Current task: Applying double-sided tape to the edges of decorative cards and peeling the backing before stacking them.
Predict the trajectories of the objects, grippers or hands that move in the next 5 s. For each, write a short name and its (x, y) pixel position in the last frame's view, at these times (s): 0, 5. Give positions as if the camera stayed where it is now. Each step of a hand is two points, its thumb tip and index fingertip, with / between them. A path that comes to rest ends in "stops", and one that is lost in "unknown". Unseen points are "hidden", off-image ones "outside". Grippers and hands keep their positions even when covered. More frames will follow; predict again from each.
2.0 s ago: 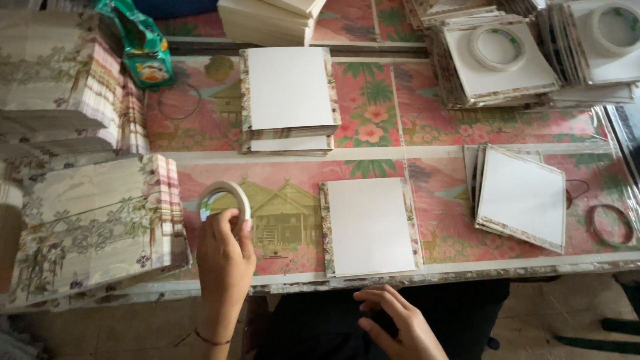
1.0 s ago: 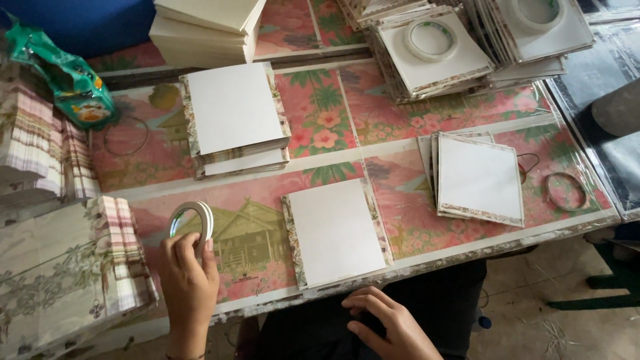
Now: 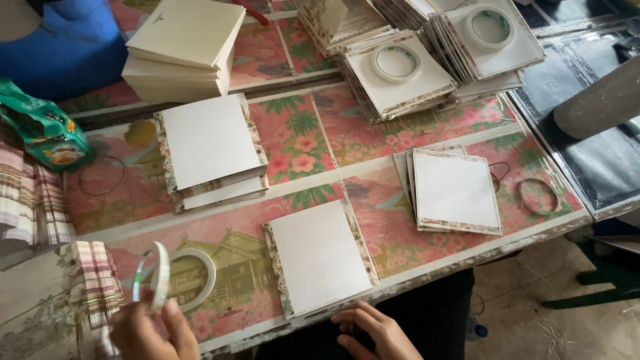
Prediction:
white double-sided tape roll: (151, 277) (400, 357)
right hand: (338, 336)/(333, 320) (450, 343)/(374, 289)

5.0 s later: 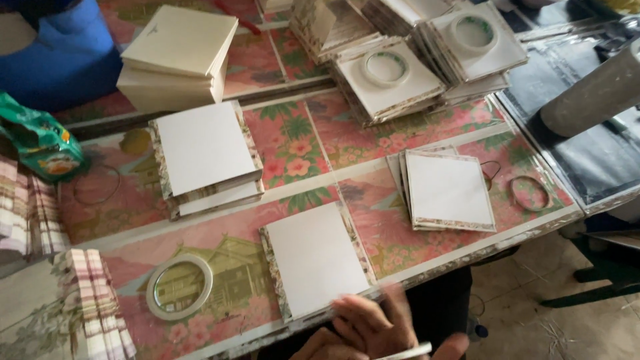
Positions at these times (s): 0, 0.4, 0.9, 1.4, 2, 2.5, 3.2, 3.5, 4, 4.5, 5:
white double-sided tape roll: (402, 353) (399, 336) (410, 346) (433, 318) (416, 315) (424, 309) (415, 310) (396, 325) (384, 341) (390, 325) (388, 319)
white card with floral borders: (316, 260) (316, 260) (316, 260) (316, 260) (318, 253) (318, 255) (316, 254) (324, 243) stops
right hand: (451, 337)/(374, 286) (372, 352)/(352, 278) (356, 320)/(354, 317) (384, 290)/(386, 291) (364, 298)/(369, 297) (376, 286)/(379, 282) (380, 283)/(383, 281) (355, 300)/(356, 301) (339, 311)/(340, 305) (343, 299)/(347, 297) (333, 296)/(343, 291)

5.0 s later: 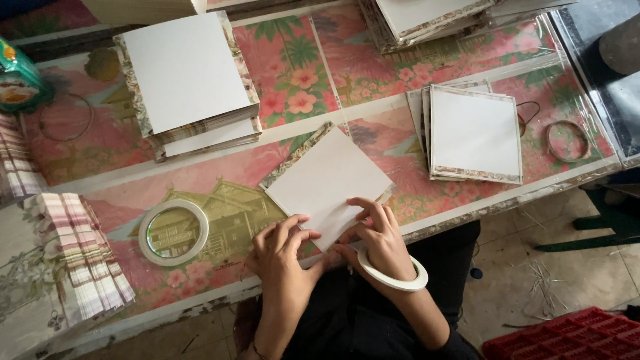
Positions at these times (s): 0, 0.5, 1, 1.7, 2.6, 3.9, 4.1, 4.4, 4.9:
white double-sided tape roll: (392, 270) (462, 195) (446, 197) (410, 249) (377, 283) (437, 203) (432, 204) (407, 242) (363, 273)
white card with floral borders: (326, 186) (328, 187) (326, 187) (323, 189) (322, 186) (321, 186) (321, 186) (325, 179) (341, 184)
left hand: (334, 257)/(320, 241) (330, 257)/(318, 248) (332, 256)/(319, 250) (273, 228)/(256, 222) (312, 257)/(302, 233) (317, 255)/(301, 241) (317, 254)/(302, 242) (277, 225)/(266, 211) (321, 239)/(319, 232)
right hand: (334, 245)/(346, 240) (405, 189)/(411, 185) (402, 182)/(404, 184) (381, 231)/(376, 230) (331, 255)/(331, 254) (388, 189)/(397, 189) (390, 190)/(398, 192) (376, 222)/(378, 218) (324, 251)/(330, 249)

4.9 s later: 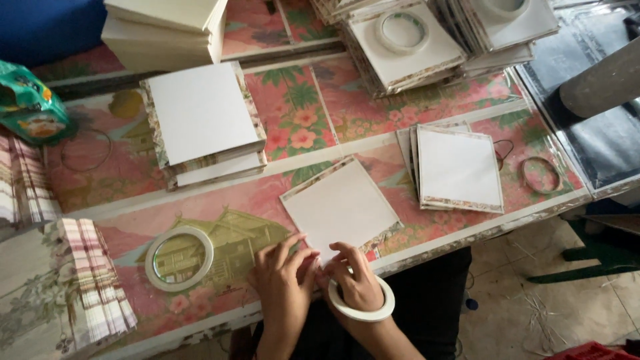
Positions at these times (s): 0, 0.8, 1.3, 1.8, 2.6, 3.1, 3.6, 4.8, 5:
white double-sided tape roll: (361, 297) (387, 291) (390, 279) (447, 239) (394, 281) (401, 295) (421, 322) (419, 254) (388, 257)
white card with floral borders: (340, 212) (340, 213) (340, 212) (340, 214) (306, 217) (303, 217) (323, 247) (447, 169) (447, 169)
left hand: (321, 264)/(319, 257) (326, 276)/(318, 259) (330, 279)/(319, 258) (332, 279)/(318, 259) (306, 264)/(292, 242) (349, 266)/(331, 237) (372, 310)/(345, 255) (273, 256)/(262, 236) (250, 215)/(232, 188)
right hand: (324, 275)/(330, 273) (340, 269)/(345, 268) (345, 266)/(347, 263) (402, 224)/(409, 224) (355, 261)/(357, 261) (363, 268)/(363, 267) (383, 292)/(387, 283) (380, 221)/(387, 209) (352, 233)/(351, 219)

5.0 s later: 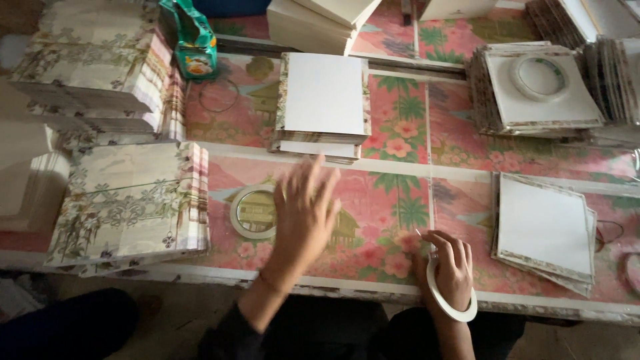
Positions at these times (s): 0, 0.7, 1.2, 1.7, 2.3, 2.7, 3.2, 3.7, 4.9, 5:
white double-sided tape roll: (451, 288) (458, 296) (462, 300) (404, 323) (394, 319) (395, 319) (393, 319) (433, 327) (462, 323) (448, 335)
white card with floral borders: (324, 94) (366, 197) (388, 238) (386, 234) (385, 232) (385, 233) (383, 233) (384, 234) (393, 227) (397, 233)
left hand: (336, 197)/(334, 168) (364, 240)/(371, 230) (349, 259)/(350, 255) (337, 278)/(340, 257) (335, 277)/(340, 258) (336, 278)/(341, 259) (336, 279)/(341, 260) (341, 284)/(338, 256) (335, 259)/(334, 238) (340, 249)/(338, 228)
right hand: (420, 251)/(425, 238) (428, 249)/(442, 243) (439, 252)/(446, 246) (363, 282)/(364, 279) (351, 281)/(355, 281) (352, 283)/(355, 283) (351, 282)/(354, 282) (386, 284)/(388, 281) (431, 289)/(432, 288) (413, 302)/(415, 298)

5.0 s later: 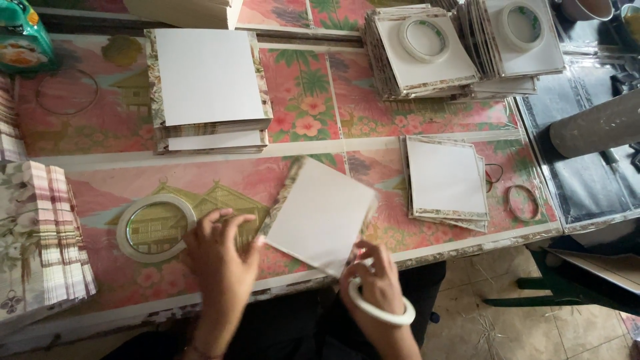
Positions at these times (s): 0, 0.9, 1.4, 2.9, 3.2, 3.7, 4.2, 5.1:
white double-sided tape roll: (381, 302) (367, 312) (366, 293) (431, 269) (414, 279) (352, 296) (345, 297) (354, 312)
white card with floral borders: (318, 216) (339, 216) (337, 216) (337, 214) (336, 209) (335, 204) stops
left hand: (263, 246)/(255, 224) (308, 275)/(305, 249) (310, 276)/(305, 254) (311, 277)/(303, 254) (292, 254)/(286, 239) (312, 255)/(309, 248) (303, 261)/(302, 241) (305, 256)/(300, 240)
right hand: (345, 280)/(347, 275) (327, 278)/(328, 276) (321, 269)/(329, 271) (394, 246)/(398, 244) (380, 259)/(382, 257) (316, 271)/(318, 266) (304, 275)/(313, 264) (308, 289)/(310, 266)

